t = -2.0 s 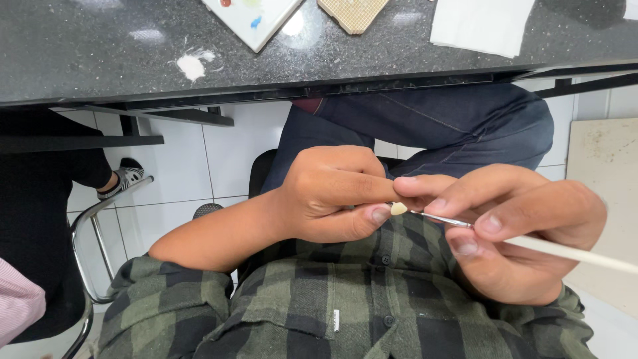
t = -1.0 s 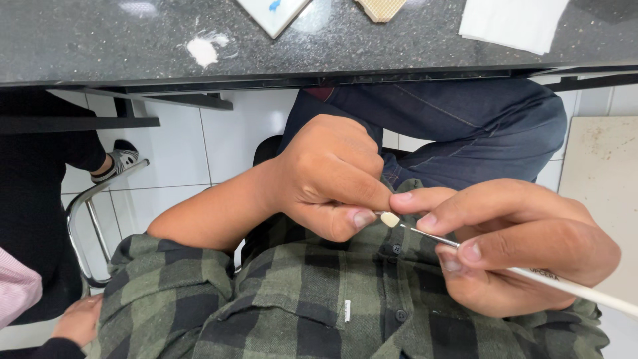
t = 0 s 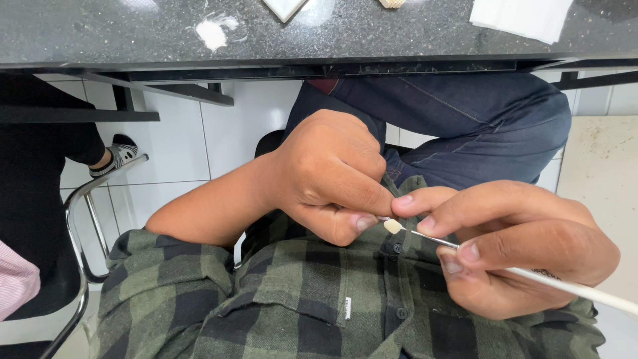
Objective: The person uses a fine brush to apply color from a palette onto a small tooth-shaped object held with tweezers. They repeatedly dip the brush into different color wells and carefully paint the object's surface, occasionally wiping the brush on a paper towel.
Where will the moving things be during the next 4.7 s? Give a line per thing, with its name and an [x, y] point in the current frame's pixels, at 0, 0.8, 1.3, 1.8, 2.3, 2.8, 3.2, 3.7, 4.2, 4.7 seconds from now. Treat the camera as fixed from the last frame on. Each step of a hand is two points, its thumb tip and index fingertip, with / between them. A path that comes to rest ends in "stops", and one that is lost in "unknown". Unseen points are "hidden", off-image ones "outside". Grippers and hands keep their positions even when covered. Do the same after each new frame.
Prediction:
fine white-handled paintbrush: [523, 272] [519, 265] [507, 256] [516, 262] [516, 255] [517, 253] [523, 250] [524, 249] [530, 243] [537, 233]
small ivory tooth on metal tweezers: [393, 226] [390, 215] [383, 210] [391, 210] [392, 205] [392, 205] [394, 207] [395, 209] [399, 200] [399, 146]
left hand: [371, 215]/[384, 213] [368, 207]/[382, 204] [359, 203]/[374, 198] [366, 200]/[380, 197] [368, 198]/[382, 192] [369, 196]/[382, 192] [369, 198]/[385, 192] [370, 200]/[386, 194] [379, 196]/[391, 189] [392, 161]/[410, 165]
right hand: [448, 244]/[468, 237] [438, 237]/[460, 230] [435, 228]/[456, 225] [434, 235]/[457, 224] [439, 230]/[460, 220] [440, 226]/[458, 218] [444, 227]/[466, 217] [450, 225]/[468, 219] [463, 228]/[482, 215] [474, 212]/[494, 198]

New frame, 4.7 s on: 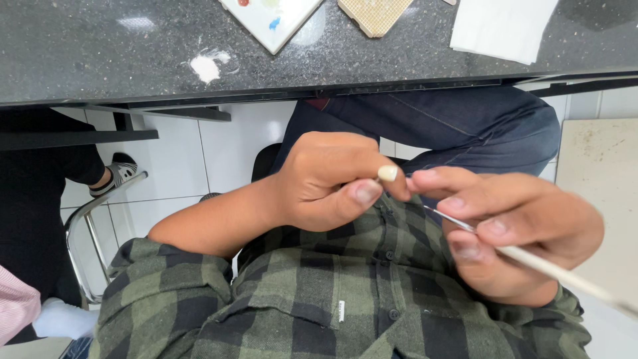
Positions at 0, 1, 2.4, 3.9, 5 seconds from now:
fine white-handled paintbrush: [520, 255] [466, 271] [459, 272] [533, 226] [510, 267]
small ivory tooth on metal tweezers: [387, 173] [384, 156] [377, 161] [390, 197] [382, 235]
left hand: [380, 189]/[398, 190] [388, 192]/[372, 194] [383, 194]/[382, 189] [384, 201]/[389, 200] [362, 230]/[353, 218]
right hand: [461, 234]/[478, 222] [398, 233]/[431, 225] [393, 219]/[423, 226] [480, 214]/[497, 206] [441, 259]/[460, 237]

